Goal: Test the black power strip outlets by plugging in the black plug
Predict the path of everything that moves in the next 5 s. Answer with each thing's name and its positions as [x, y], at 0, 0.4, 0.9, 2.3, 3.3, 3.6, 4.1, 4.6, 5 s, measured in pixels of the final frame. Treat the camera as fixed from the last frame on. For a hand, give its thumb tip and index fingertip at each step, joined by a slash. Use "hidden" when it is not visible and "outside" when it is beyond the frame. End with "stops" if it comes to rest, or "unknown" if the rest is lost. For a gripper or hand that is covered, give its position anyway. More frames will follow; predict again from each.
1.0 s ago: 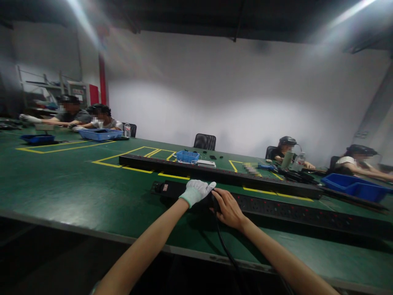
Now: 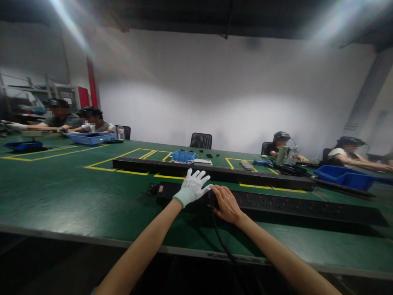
left hand: [210, 186]/[210, 177] [211, 187]/[211, 173] [211, 187]/[211, 172] [210, 187]/[208, 180] [205, 173]/[213, 169] [201, 167]/[213, 170] [202, 166]/[202, 180] [202, 165]/[197, 176] [198, 164]/[192, 174]

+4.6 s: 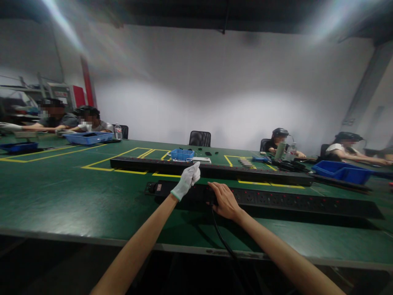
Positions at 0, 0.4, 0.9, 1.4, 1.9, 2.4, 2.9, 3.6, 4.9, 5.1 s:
left hand: [200, 163]/[195, 174] [196, 162]/[190, 172] [196, 164]/[191, 176] [207, 178]/[206, 179] [209, 182]/[208, 175] [209, 182]/[204, 177] [202, 180]/[202, 183] [205, 178]/[201, 184] [208, 175]/[202, 181] [210, 176]/[204, 182]

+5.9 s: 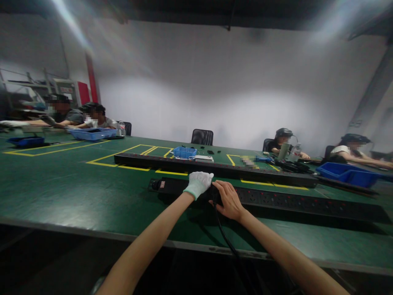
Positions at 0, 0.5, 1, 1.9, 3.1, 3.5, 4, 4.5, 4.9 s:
black plug with cord: [214, 194] [214, 194] [217, 194] [229, 184] [247, 183] [222, 187] [213, 193] stops
right hand: [212, 200]/[212, 184] [212, 196]/[214, 186] [213, 194]/[215, 186] [225, 180]/[228, 176] [243, 180]/[244, 174] [216, 187]/[217, 181] [211, 192]/[210, 186] [214, 194]/[210, 188] [213, 195]/[211, 187]

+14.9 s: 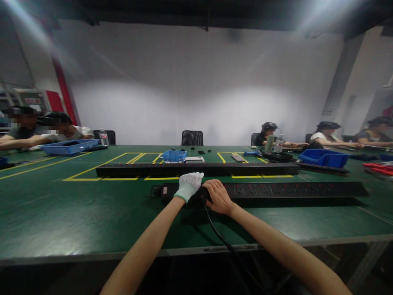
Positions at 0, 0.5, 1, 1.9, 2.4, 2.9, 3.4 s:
black plug with cord: [204, 194] [204, 194] [203, 194] [214, 186] [243, 176] [249, 177] [256, 176]
left hand: [202, 174]/[198, 179] [201, 173]/[197, 178] [202, 173]/[197, 179] [202, 174]/[197, 178] [206, 178]/[197, 182] [207, 189]/[199, 180] [203, 191]/[191, 183]
right hand: [204, 197]/[202, 187] [204, 197]/[201, 187] [202, 197]/[200, 187] [211, 186]/[210, 177] [241, 175]/[243, 170] [246, 175]/[247, 171] [253, 174]/[255, 169]

